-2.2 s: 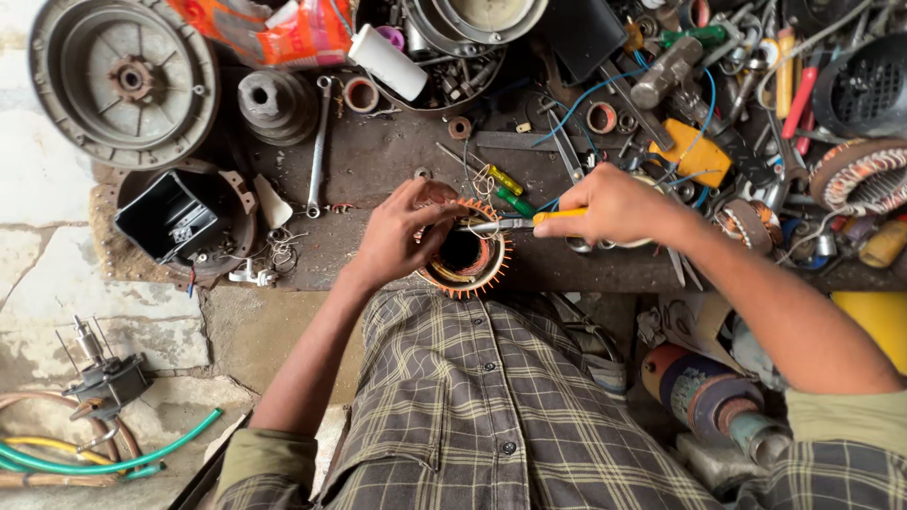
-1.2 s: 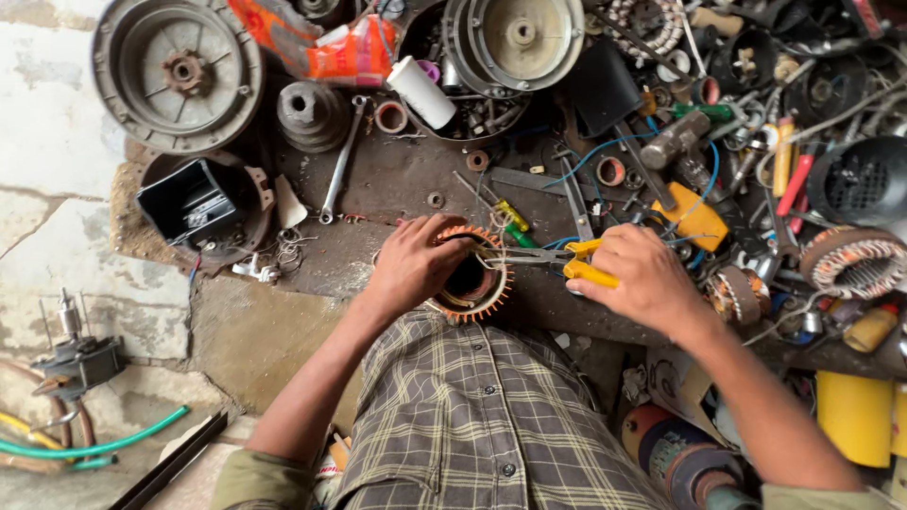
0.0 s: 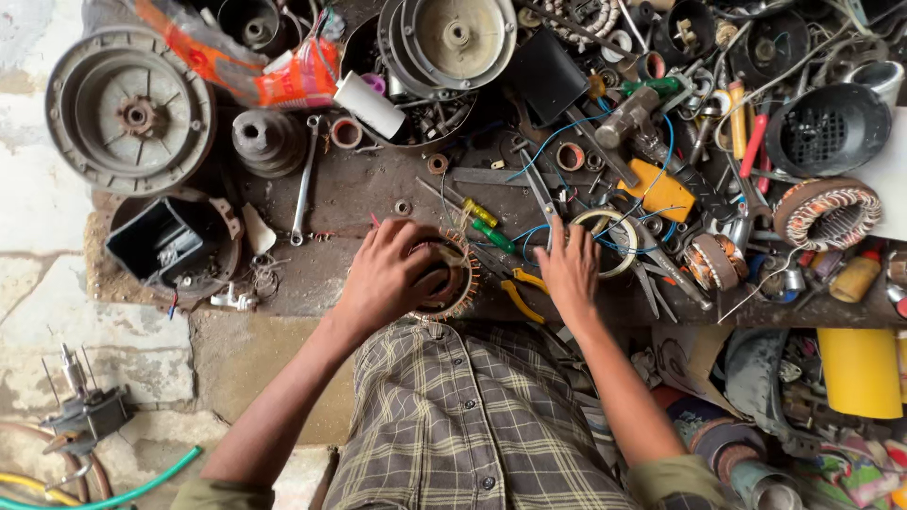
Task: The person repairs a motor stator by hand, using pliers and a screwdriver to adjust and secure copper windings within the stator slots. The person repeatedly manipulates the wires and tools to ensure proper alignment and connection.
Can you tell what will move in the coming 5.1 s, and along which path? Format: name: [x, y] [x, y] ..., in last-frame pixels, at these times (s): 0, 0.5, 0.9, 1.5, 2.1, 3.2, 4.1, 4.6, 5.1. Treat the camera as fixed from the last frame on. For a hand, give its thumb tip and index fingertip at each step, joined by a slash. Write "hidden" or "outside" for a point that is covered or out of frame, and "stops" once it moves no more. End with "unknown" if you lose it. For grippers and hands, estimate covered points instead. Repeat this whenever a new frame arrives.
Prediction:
yellow-handled long-nose pliers: [510, 282] [510, 282] [510, 282] [510, 282] [510, 282] [553, 303] [504, 277] [509, 271] [527, 264]
large steel scissors: [547, 205] [559, 242] [574, 270] [485, 288] [535, 251] [545, 227] stops
piece of cream binding string: [459, 234] [477, 259] [457, 202] [433, 179] [430, 181] [433, 154] [447, 159] [435, 144] [399, 174]
left hand: [439, 278]/[437, 257] [466, 279]/[489, 247] [439, 208]/[440, 205] [425, 195]/[433, 213] [424, 195]/[431, 211] [426, 157]/[431, 198] [432, 166]/[436, 212] [432, 159]/[443, 200] [373, 138]/[332, 85]
right hand: [539, 252]/[560, 218] [575, 272]/[591, 234] [601, 304]/[595, 280] [555, 300]/[547, 254] [565, 283]/[558, 233] [549, 307]/[557, 308] [513, 286]/[537, 284] [534, 251]/[542, 280] [535, 282]/[553, 282]

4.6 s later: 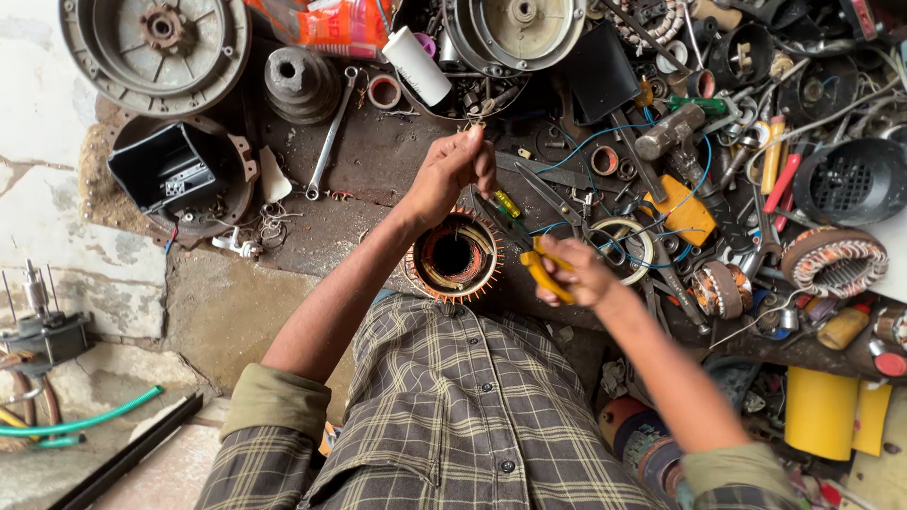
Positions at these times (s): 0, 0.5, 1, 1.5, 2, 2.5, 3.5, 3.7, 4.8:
round motor stator with copper windings and orange fins: [453, 255] [453, 255] [436, 254] [434, 257] [431, 259] [437, 252] [437, 251] [439, 252] [439, 238]
yellow-handled long-nose pliers: [533, 252] [548, 251] [516, 286] stops
small yellow-handled screwdriver: [502, 198] [502, 198] [502, 198] [502, 198] [469, 197] [493, 215] [435, 235] [434, 234] hidden
piece of cream binding string: [479, 115] [435, 140] [395, 163] stops
left hand: [474, 129]/[477, 173] [413, 99]/[378, 38] [433, 244]/[437, 220] [436, 223]/[428, 218] [434, 220]/[423, 210] [437, 220]/[446, 207] [441, 216]/[449, 206] [443, 217]/[451, 206] [432, 215]/[436, 200]
right hand: [549, 239]/[553, 268] [543, 270]/[560, 273] [514, 300]/[535, 296] [491, 216]/[498, 200] [487, 221]/[488, 200] [512, 228]/[509, 209] [459, 251]/[466, 234] [456, 250]/[460, 232] [601, 84]/[583, 102]

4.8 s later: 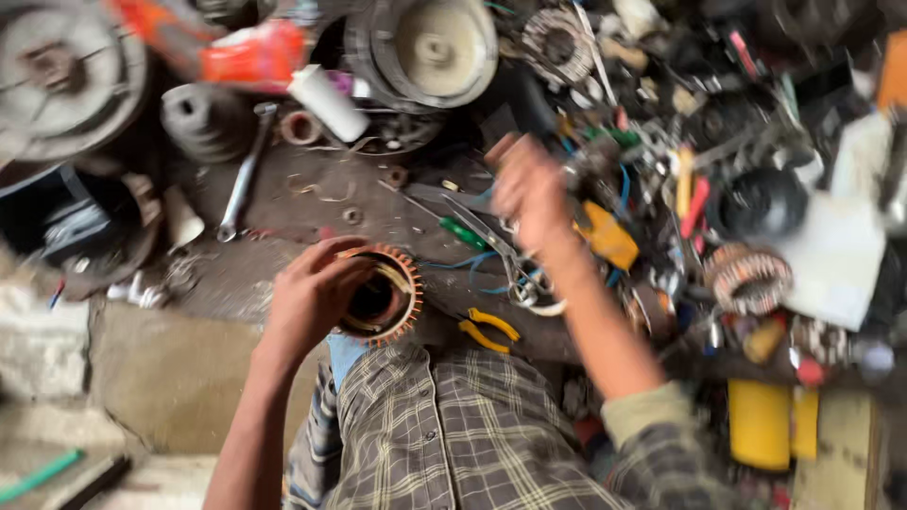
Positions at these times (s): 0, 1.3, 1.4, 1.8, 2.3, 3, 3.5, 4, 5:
round motor stator with copper windings and orange fins: [376, 293] [369, 312] stops
small yellow-handled screwdriver: hidden [402, 302] [381, 297] [381, 296] [387, 282] [664, 156] [377, 296] [384, 290] [377, 259]
left hand: [367, 272]/[370, 258] [358, 274]/[353, 264] [358, 273]/[353, 264] [355, 253]/[351, 251] [365, 257]/[356, 258] [351, 268]/[345, 258] [348, 261]/[348, 253] [352, 247]/[352, 252] [352, 253]/[353, 254]
right hand: [533, 150]/[517, 164] [406, 306]/[406, 291] [394, 306]/[391, 292] [392, 300]/[387, 288] [376, 292]/[385, 271] [650, 133]/[653, 125] [382, 300]/[382, 284] [383, 294]/[387, 282] [378, 280]/[383, 255]

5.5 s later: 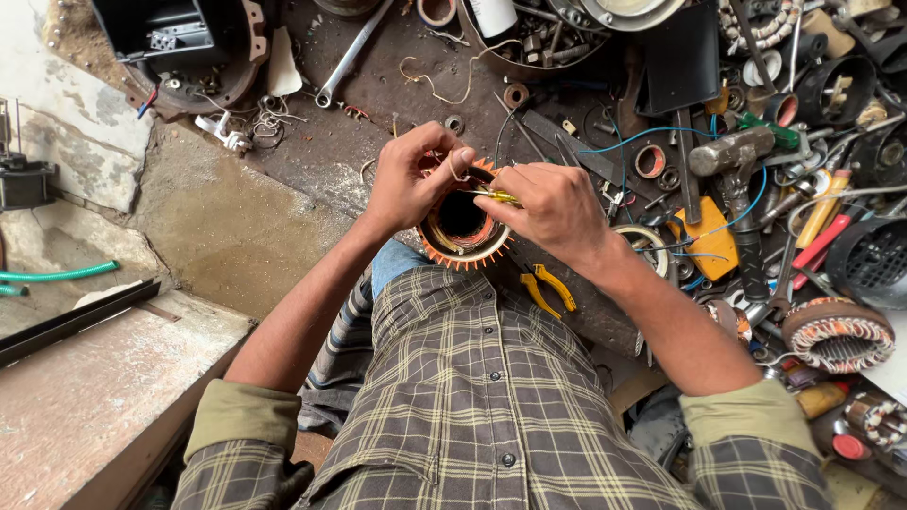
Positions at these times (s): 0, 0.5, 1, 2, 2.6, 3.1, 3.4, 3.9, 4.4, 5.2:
round motor stator with copper windings and orange fins: [462, 215] [464, 217] [465, 217] [478, 213] [477, 205] [479, 208] [478, 210] [475, 202] [477, 204] [471, 208]
yellow-handled long-nose pliers: [533, 275] [533, 275] [533, 275] [533, 275] [545, 291] [591, 254] [580, 219] [564, 191] [547, 157] [551, 164]
small yellow-handled screwdriver: [497, 197] [490, 134] [526, 176] [577, 236] [557, 243] stops
left hand: [471, 153]/[460, 155] [463, 157]/[457, 155] [463, 166]/[453, 155] [467, 171]/[447, 174] [456, 197]/[472, 176] [460, 193]/[467, 175] [458, 187]/[474, 173] [460, 181]/[469, 166] [461, 184]/[469, 167] [464, 188]/[459, 171]
right hand: [481, 204]/[505, 189] [476, 175]/[495, 155] [470, 163]/[492, 152] [565, 257]/[578, 242] [545, 307]/[547, 272] [580, 260]/[582, 226] [583, 235]/[609, 218] [572, 212]/[605, 205] [560, 178]/[584, 148] [568, 174]/[587, 183]

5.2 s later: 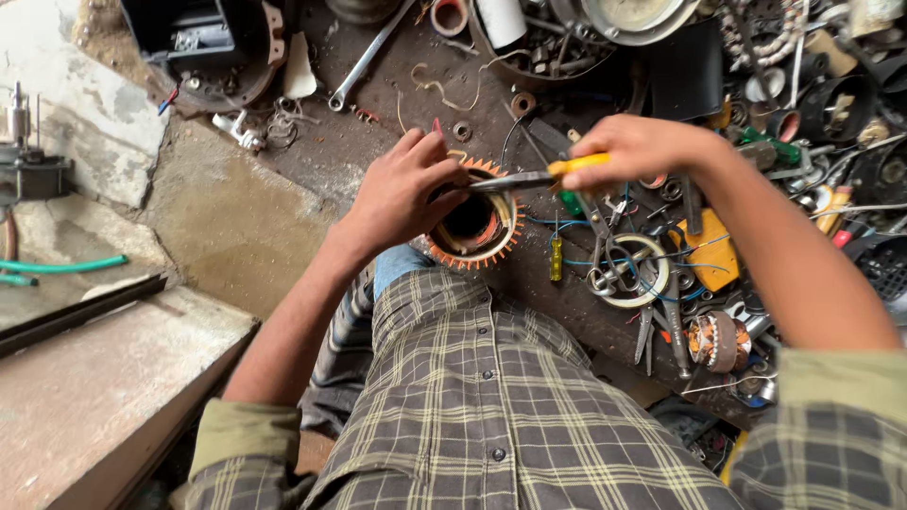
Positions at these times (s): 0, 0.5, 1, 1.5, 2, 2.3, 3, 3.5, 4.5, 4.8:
round motor stator with copper windings and orange fins: [471, 217] [471, 213] [467, 214] [463, 217] [460, 211] [475, 228] [482, 223] [494, 230] [486, 237] [484, 235]
yellow-handled long-nose pliers: [554, 173] [563, 189] [539, 177] [545, 195] [596, 248] [569, 215] [523, 146] [554, 165] [581, 271] [576, 275]
left hand: [464, 197]/[460, 179] [460, 198]/[456, 192] [457, 198]/[454, 190] [456, 203]/[447, 187] [449, 218]/[454, 211] [464, 246]/[470, 239] [484, 228]/[470, 213] [475, 253]/[471, 249] [485, 223]/[505, 212] [487, 206]/[486, 189]
right hand: [571, 184]/[590, 193] [572, 201]/[605, 197] [564, 200]/[603, 182] [556, 181]/[574, 211] [621, 272]/[593, 273] [573, 249]/[557, 235] [527, 169]/[513, 154] [549, 186]/[536, 190] [569, 289]/[588, 284] [561, 291]/[579, 287]

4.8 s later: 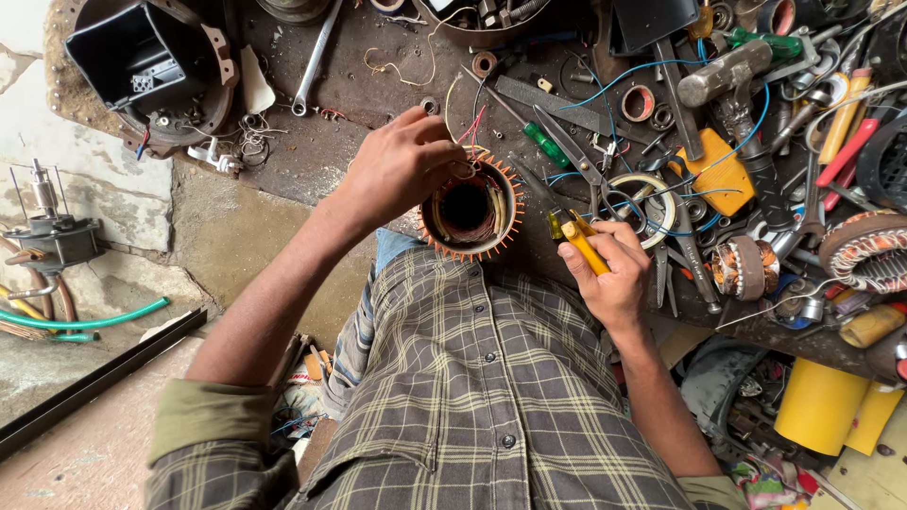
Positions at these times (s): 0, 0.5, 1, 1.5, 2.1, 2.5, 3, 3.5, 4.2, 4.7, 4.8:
yellow-handled long-nose pliers: [574, 227] [572, 233] [556, 235] [550, 235] [558, 205] [555, 202] [570, 198] [573, 186] [579, 209] [594, 184] [590, 182]
left hand: [466, 175]/[462, 159] [461, 176]/[452, 175] [478, 172]/[465, 162] [478, 178]/[460, 156] [478, 198]/[457, 170] [462, 191]/[457, 173] [469, 214]/[450, 215] [479, 226]/[476, 214] [387, 79]/[404, 100] [441, 177]/[448, 168] [437, 178]/[444, 169]
right hand: [561, 247]/[580, 239] [565, 259]/[589, 251] [550, 262]/[572, 255] [539, 266]/[576, 268] [569, 184]/[583, 215] [581, 197]/[582, 230] [589, 204]/[586, 236] [590, 194]/[582, 225] [570, 238]/[606, 230] [585, 199]/[610, 210] [584, 199]/[610, 208]

